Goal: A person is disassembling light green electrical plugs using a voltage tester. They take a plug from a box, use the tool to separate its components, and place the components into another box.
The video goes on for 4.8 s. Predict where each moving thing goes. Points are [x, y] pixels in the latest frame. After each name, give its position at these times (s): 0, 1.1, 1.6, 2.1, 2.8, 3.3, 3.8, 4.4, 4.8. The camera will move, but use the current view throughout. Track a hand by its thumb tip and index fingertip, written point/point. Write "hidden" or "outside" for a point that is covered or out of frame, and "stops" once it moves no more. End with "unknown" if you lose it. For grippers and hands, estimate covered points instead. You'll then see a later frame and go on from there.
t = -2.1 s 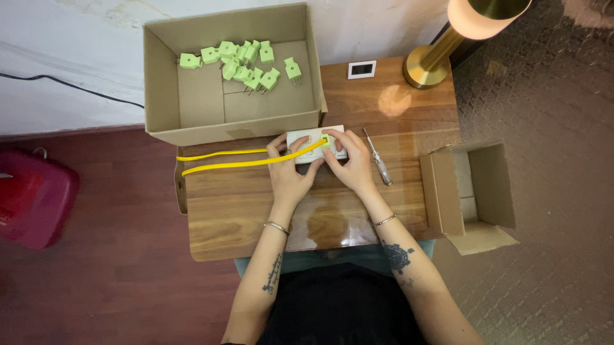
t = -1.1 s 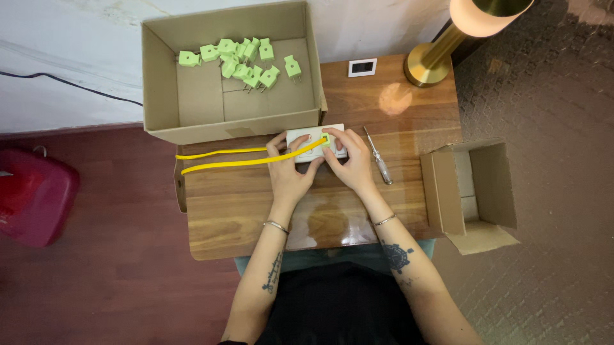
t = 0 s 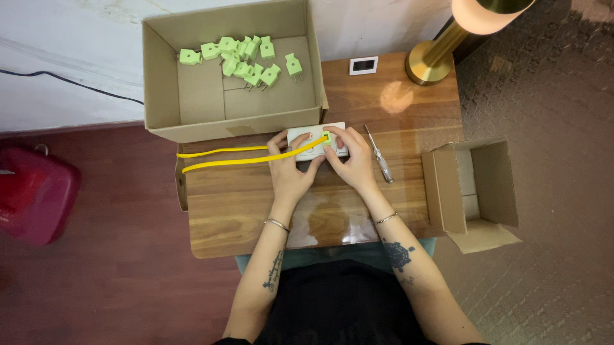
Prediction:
left hand: [326, 157]/[308, 135] [325, 157]/[308, 136] [325, 157]/[307, 135] [325, 157]/[309, 135] [325, 157]/[313, 135] [310, 145]/[298, 130] stops

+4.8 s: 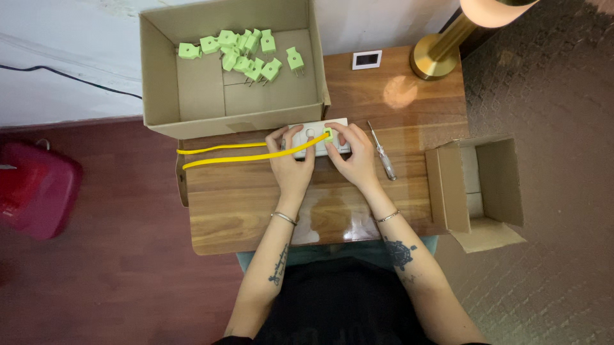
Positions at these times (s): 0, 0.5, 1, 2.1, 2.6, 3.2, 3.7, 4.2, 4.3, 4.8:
light green plug with yellow cord: [328, 134] [328, 135] [328, 134] [329, 135] [330, 132] [348, 153] [341, 178] stops
left hand: [312, 139]/[302, 128] [315, 141]/[303, 128] [315, 142]/[303, 127] [330, 154]/[309, 127] [331, 154]/[310, 127] [339, 185]/[337, 176] [334, 187]/[335, 177] [340, 186]/[336, 173] stops
right hand: [326, 144]/[327, 125] [326, 145]/[326, 126] [326, 145]/[327, 126] [323, 142]/[323, 127] [323, 139]/[324, 124] [343, 162]/[349, 142] [341, 186]/[341, 171] [372, 172]/[371, 162] [380, 168]/[382, 159] [381, 165]/[393, 165]

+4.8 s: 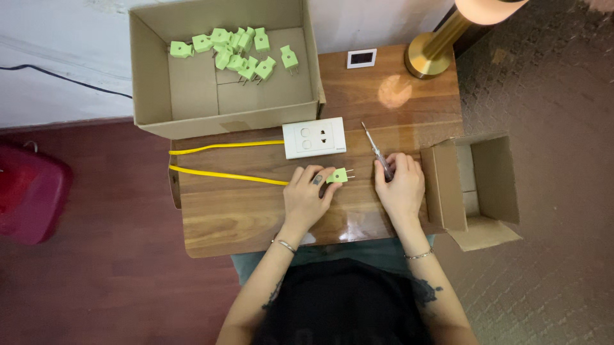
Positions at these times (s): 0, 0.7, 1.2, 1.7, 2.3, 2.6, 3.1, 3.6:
clear-handled voltage tester screwdriver: [377, 151] [372, 167] [356, 167] [350, 167] [344, 169] [344, 171] stops
right hand: [376, 165]/[388, 165] [366, 166]/[376, 164] [342, 167]/[356, 166] [337, 167]/[349, 164] [339, 170]/[337, 171] [350, 171]/[333, 169] [334, 182]/[338, 172] [332, 184]/[335, 159]

